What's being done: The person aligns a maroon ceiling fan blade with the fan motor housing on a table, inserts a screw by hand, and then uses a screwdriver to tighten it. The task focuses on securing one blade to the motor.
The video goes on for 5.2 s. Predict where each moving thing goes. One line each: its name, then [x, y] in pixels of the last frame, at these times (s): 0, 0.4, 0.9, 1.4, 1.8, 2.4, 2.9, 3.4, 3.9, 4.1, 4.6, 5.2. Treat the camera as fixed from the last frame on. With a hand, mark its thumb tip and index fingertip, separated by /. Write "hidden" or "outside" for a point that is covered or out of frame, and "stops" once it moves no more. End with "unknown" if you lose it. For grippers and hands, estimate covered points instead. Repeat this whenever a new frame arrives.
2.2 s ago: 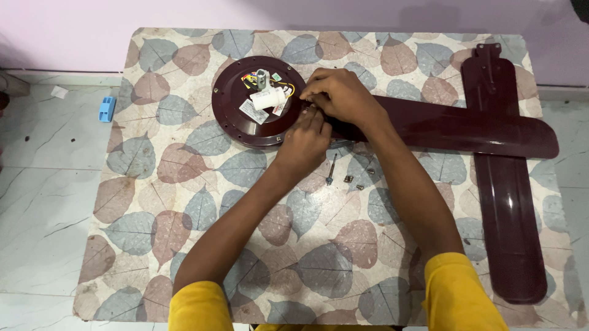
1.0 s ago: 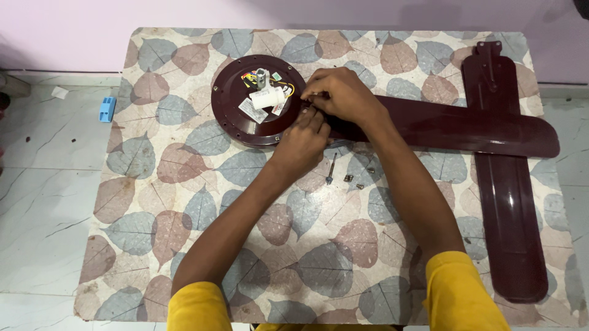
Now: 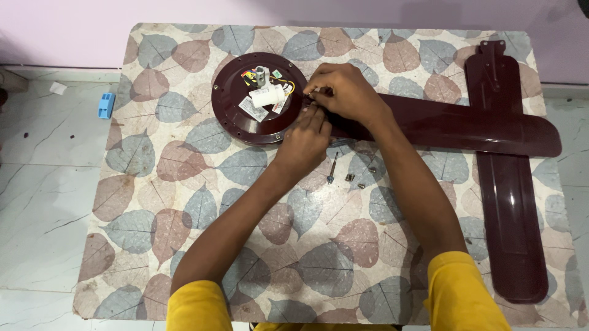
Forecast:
left hand: [320, 135]/[321, 124] [319, 135]/[321, 124] [322, 132]/[321, 124] [321, 132]/[321, 124] [320, 133]/[320, 124] [324, 133]/[322, 125] [323, 134]/[321, 128] [321, 133]/[319, 125] [320, 134]/[316, 129] [325, 131]/[317, 126] stops

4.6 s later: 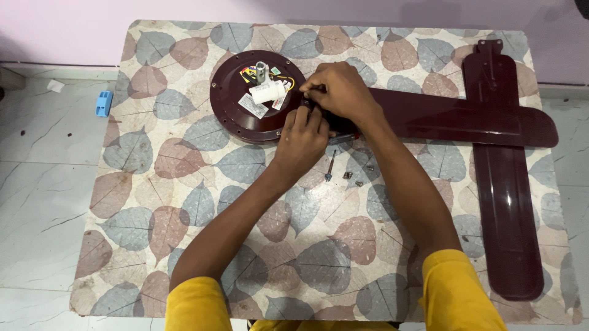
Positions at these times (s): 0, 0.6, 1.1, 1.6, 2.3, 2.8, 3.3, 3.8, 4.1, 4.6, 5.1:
right hand: [308, 96]/[301, 88] [304, 97]/[306, 90] [306, 95]/[302, 87] [305, 94]/[303, 85] [306, 94]/[308, 86] [307, 94]/[307, 85] [305, 95]/[312, 86] [308, 90]/[310, 83] [324, 102]/[325, 92] [351, 148]/[339, 141] [350, 155]/[346, 144]

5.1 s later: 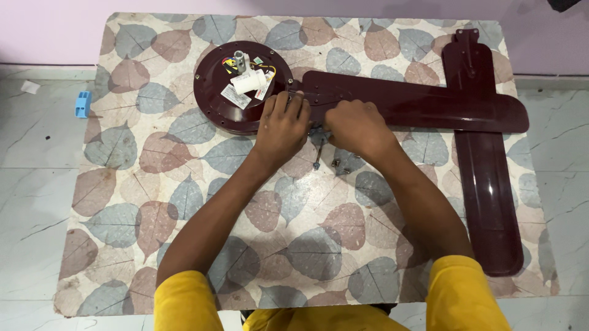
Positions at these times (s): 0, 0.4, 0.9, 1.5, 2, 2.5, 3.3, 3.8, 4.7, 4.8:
screwdriver with red cap: [319, 131] [316, 132] [317, 134] [323, 141] [333, 83] [313, 67] [308, 63] [297, 61] [299, 67] [299, 66]
right hand: [334, 142]/[330, 132] [330, 140]/[334, 134] [338, 135]/[338, 136] [343, 149]/[341, 142] [351, 86]/[351, 78] [329, 62]/[316, 56] [302, 67]/[300, 41] [296, 64]/[289, 26] [293, 63]/[297, 41] [292, 65]/[297, 41]

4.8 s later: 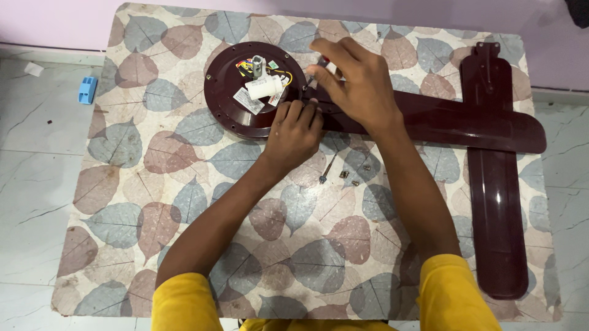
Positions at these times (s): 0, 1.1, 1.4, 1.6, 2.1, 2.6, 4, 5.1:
right hand: [309, 71]/[315, 46] [316, 67]/[312, 39] [317, 67]/[315, 35] [313, 64]/[314, 32] [322, 66]/[316, 40] [318, 62]/[318, 34] [315, 65]/[317, 44] [317, 68]/[325, 58]

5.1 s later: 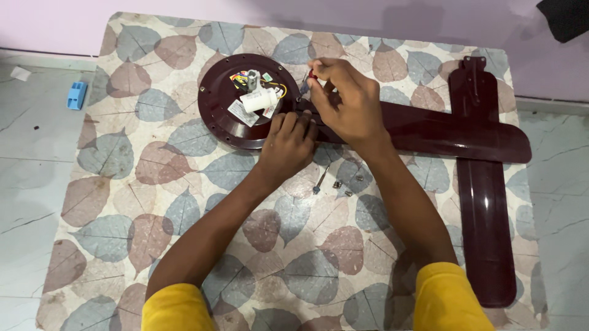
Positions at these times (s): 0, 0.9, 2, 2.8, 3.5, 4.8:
left hand: [313, 140]/[311, 120] [326, 147]/[310, 125] [307, 82]/[300, 69] [307, 88]/[303, 75] [297, 84]/[302, 81] [306, 84]/[309, 74]
right hand: [310, 80]/[318, 71] [319, 65]/[321, 55] [317, 73]/[299, 49] [302, 76]/[303, 60] [307, 78]/[300, 57] [303, 84]/[310, 64]

